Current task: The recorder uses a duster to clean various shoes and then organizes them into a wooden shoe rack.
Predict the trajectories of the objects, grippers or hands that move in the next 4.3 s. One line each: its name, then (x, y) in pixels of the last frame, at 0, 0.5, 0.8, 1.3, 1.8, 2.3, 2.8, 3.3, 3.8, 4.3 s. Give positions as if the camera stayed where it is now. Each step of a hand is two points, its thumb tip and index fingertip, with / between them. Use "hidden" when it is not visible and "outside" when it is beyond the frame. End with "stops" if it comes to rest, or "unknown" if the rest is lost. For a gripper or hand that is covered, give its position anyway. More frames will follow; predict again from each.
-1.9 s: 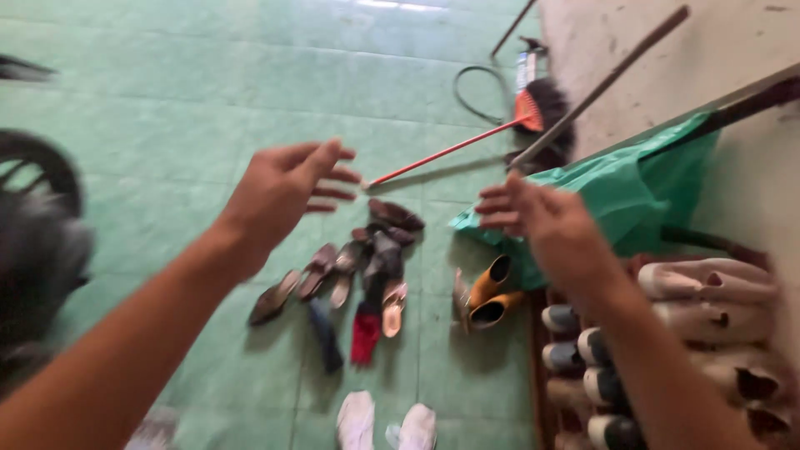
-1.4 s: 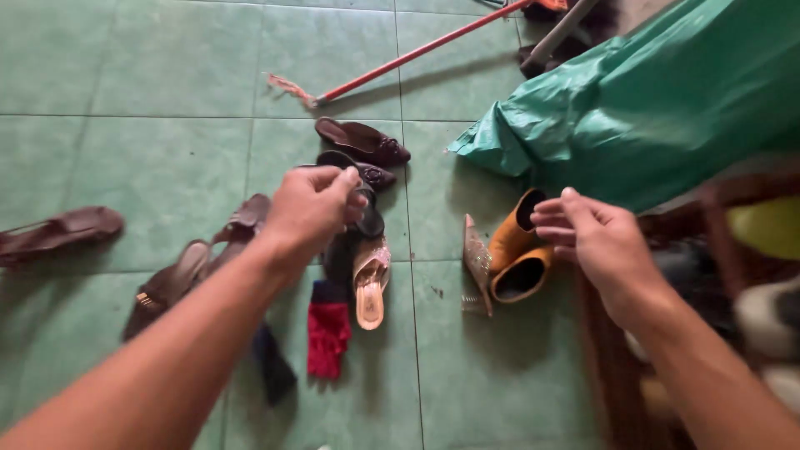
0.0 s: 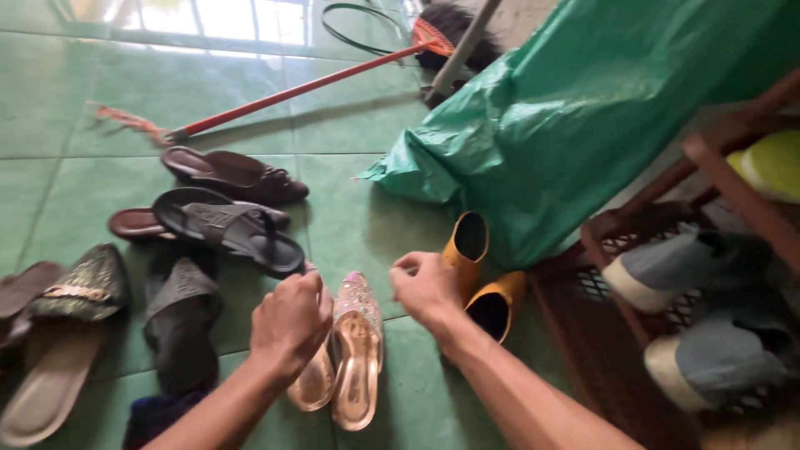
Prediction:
pink glittery mule: (314, 365) (314, 337) (314, 337) (314, 337) (314, 337) (314, 337) (328, 286) (335, 269) stops
mustard perforated shoe: (465, 254) (465, 254) (468, 266) (467, 261) (403, 286) stops
mustard perforated shoe: (495, 309) (488, 322) (514, 324) (553, 354) (513, 335) (502, 328) (454, 313) (438, 287) stops
black mule with gold chain: (65, 337) (65, 337) (65, 337) (65, 337) (65, 337) (65, 337) (65, 337) (65, 337) (80, 340) (67, 278)
left hand: (324, 294)/(318, 294) (414, 273)/(409, 257) (460, 275)/(470, 253) (479, 240)/(461, 247) (447, 254)/(460, 287) (351, 325)/(334, 339) (344, 314)/(344, 312) (105, 233)/(100, 250) (58, 321)/(67, 273) (34, 270)/(52, 236)
right hand: (387, 279)/(383, 276) (463, 294)/(482, 288) (485, 316)/(496, 328) (549, 329)/(546, 331) (485, 333)/(500, 315) (485, 320)/(492, 293) (441, 302)/(454, 268) (344, 253)/(351, 243) (200, 286)/(210, 276) (250, 273)/(255, 264)

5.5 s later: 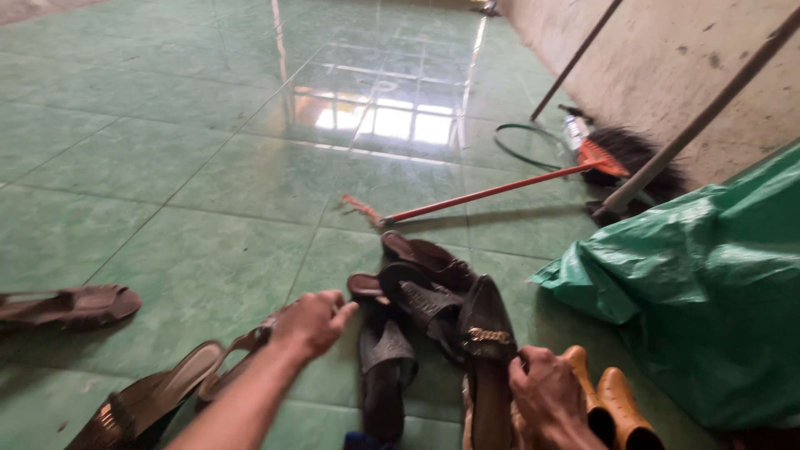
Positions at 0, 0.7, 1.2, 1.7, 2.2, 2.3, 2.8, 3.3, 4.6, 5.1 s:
pink glittery mule: (493, 438) (493, 438) (493, 438) (493, 438) (493, 438) (493, 438) (493, 438) (493, 438) (478, 407) (482, 408)
black mule with gold chain: (488, 356) (394, 392) (410, 385) (420, 404) (435, 390) (442, 390) (477, 395) (461, 415) (425, 399) (428, 379)
black mule with gold chain: (148, 400) (148, 400) (148, 400) (119, 424) (103, 390) (105, 385) (290, 326) (394, 388) (386, 354) (387, 345)
left hand: (355, 307)/(341, 311) (284, 423)/(274, 414) (246, 386)/(240, 376) (155, 437)/(137, 420) (84, 370)/(81, 377) (82, 355)/(79, 364) (264, 312)/(252, 319) (383, 361)/(385, 359) (416, 399)/(396, 362) (407, 369)/(400, 359)
right hand: (516, 358)/(520, 366) (422, 385)/(428, 378) (438, 385)/(449, 392) (447, 394)/(456, 399) (467, 379)/(476, 386) (475, 376)/(484, 383) (513, 376)/(520, 382) (494, 412)/(500, 426) (473, 418)/(487, 397) (470, 402)/(501, 396)

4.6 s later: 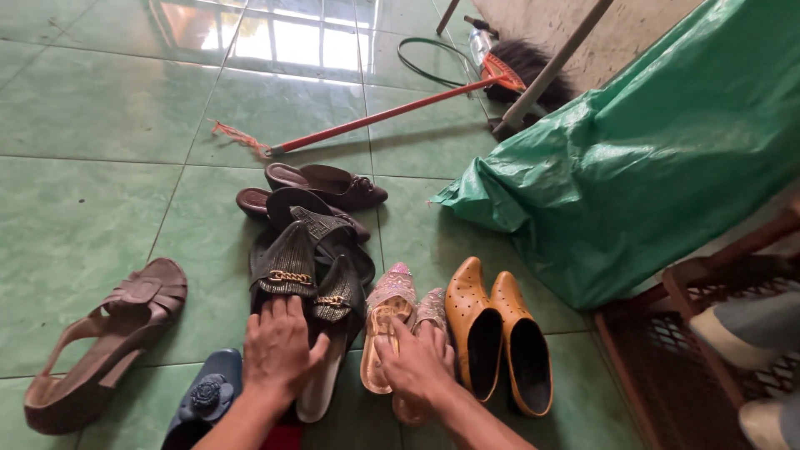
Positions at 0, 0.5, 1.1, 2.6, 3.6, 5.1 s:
pink glittery mule: (388, 329) (393, 329) (361, 295) (374, 291) hidden hidden
pink glittery mule: (428, 344) (435, 339) (404, 277) (401, 273) hidden hidden
black mule with gold chain: (331, 331) (332, 312) (273, 286) (311, 270) hidden hidden
black mule with gold chain: (285, 294) (284, 284) (205, 259) (263, 243) hidden hidden
left hand: (322, 333)/(295, 300) (307, 305)/(300, 296) (239, 280)/(236, 278) (281, 259)/(279, 251) unknown
right hand: (380, 340)/(396, 318) (378, 326)/(411, 314) (372, 292)/(377, 283) (399, 281)/(399, 289) unknown

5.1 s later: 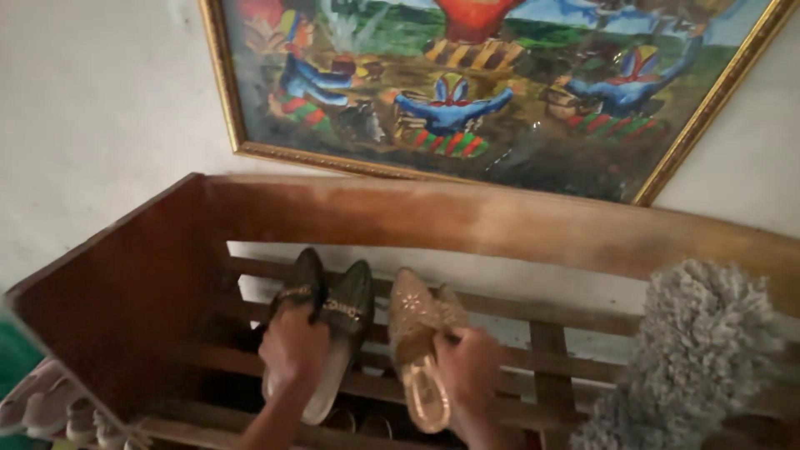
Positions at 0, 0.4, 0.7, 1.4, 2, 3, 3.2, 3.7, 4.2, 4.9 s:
pink glittery mule: (416, 346) (407, 345) (405, 345) (409, 362) stops
pink glittery mule: (451, 328) (448, 332) (446, 339) (458, 381) (458, 381) (458, 381) (458, 381) (458, 381) (458, 381) hidden
black mule with gold chain: (340, 335) (341, 344) (340, 346) (347, 352) stops
black mule with gold chain: (295, 312) (299, 315) (296, 315) (304, 329) (304, 329) (304, 329) (304, 329) (316, 310) (265, 281) hidden
gray fluffy duster: (688, 363) (688, 363) (688, 363) (682, 369) (634, 251) (268, 187) (333, 222) (342, 235) (327, 215) outside
left hand: (315, 325)/(310, 311) (321, 336)/(317, 324) (324, 338)/(316, 315) (439, 281)/(433, 296) (584, 300)/(552, 273) (263, 224)/(279, 228) (238, 276)/(269, 301) (311, 295)/(318, 292) (241, 271)/(258, 265) unknown
right hand: (438, 332)/(454, 331) (423, 328)/(439, 330) (420, 342)/(426, 347) (628, 386)/(732, 402) (638, 335)/(643, 321) (384, 266)/(402, 255) (411, 294)/(428, 283) (419, 320)/(423, 313) (401, 314)/(415, 305) outside

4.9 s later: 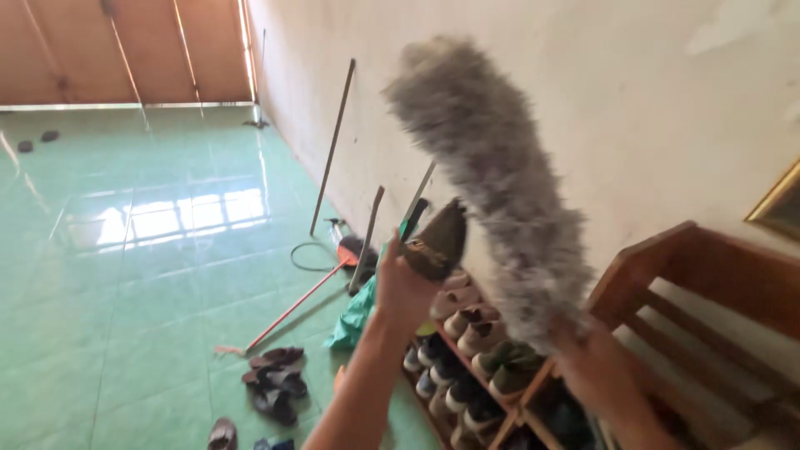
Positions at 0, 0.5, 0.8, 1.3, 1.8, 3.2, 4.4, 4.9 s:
black mule with gold chain: (429, 254) (326, 389) (356, 370) (375, 362) (396, 362) stops
gray fluffy duster: (494, 188) (354, 300) (414, 293) (356, 301) (418, 303) (423, 303) stops
left hand: (394, 232)/(443, 229) (305, 343)/(365, 332) (317, 343)/(377, 335) (321, 339)/(398, 316) (342, 333)/(414, 320) (359, 326)/(420, 316) (361, 329)/(424, 321) (362, 329)/(425, 323)
right hand: (553, 315)/(546, 328) (448, 362)/(452, 375) (453, 365)/(454, 375) (468, 365)/(472, 376) (472, 393)/(486, 420) (482, 394)/(490, 407) (482, 399)/(490, 420) (480, 397)/(489, 429)

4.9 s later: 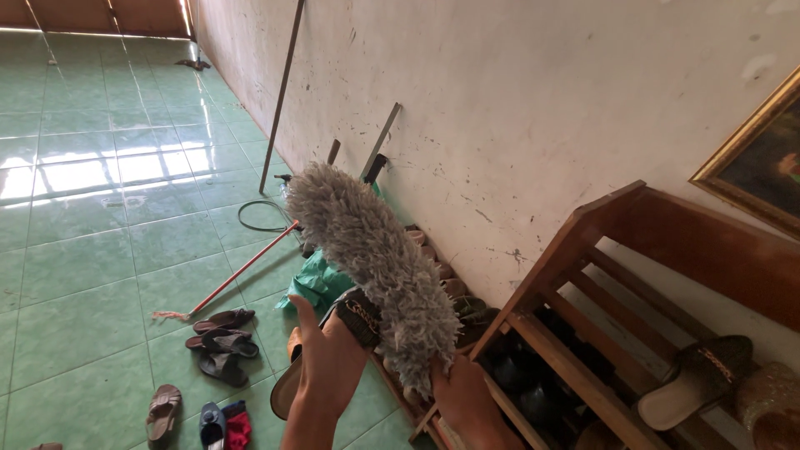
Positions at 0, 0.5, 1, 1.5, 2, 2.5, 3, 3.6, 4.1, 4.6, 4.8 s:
black mule with gold chain: (341, 333) (315, 350) (314, 351) (335, 331) (318, 320) (318, 326) (310, 314) (346, 305) (336, 310) (303, 290) (294, 306)
gray fluffy duster: (378, 269) (353, 268) (367, 271) (424, 260) (386, 245) (320, 227) (332, 225) (400, 222) (332, 239) (365, 277) (330, 232)
left hand: (300, 294)/(374, 285) (309, 295)/(364, 295) (336, 321)/(330, 294) (344, 317)/(366, 301) (377, 328)/(386, 301) (399, 339)/(376, 305) (277, 287)/(336, 273) (282, 297)/(360, 270) (265, 296)/(352, 269) (273, 291)/(292, 269) (257, 309)/(286, 287)
right hand: (432, 358)/(440, 389) (427, 362)/(430, 380) (455, 342)/(464, 366) (454, 339)/(463, 364) (448, 338)/(459, 369) (443, 329)/(437, 346) (439, 338)/(448, 364) (449, 325)/(462, 350) (423, 339)/(429, 353) (424, 355)/(434, 373) (410, 348)/(422, 353)

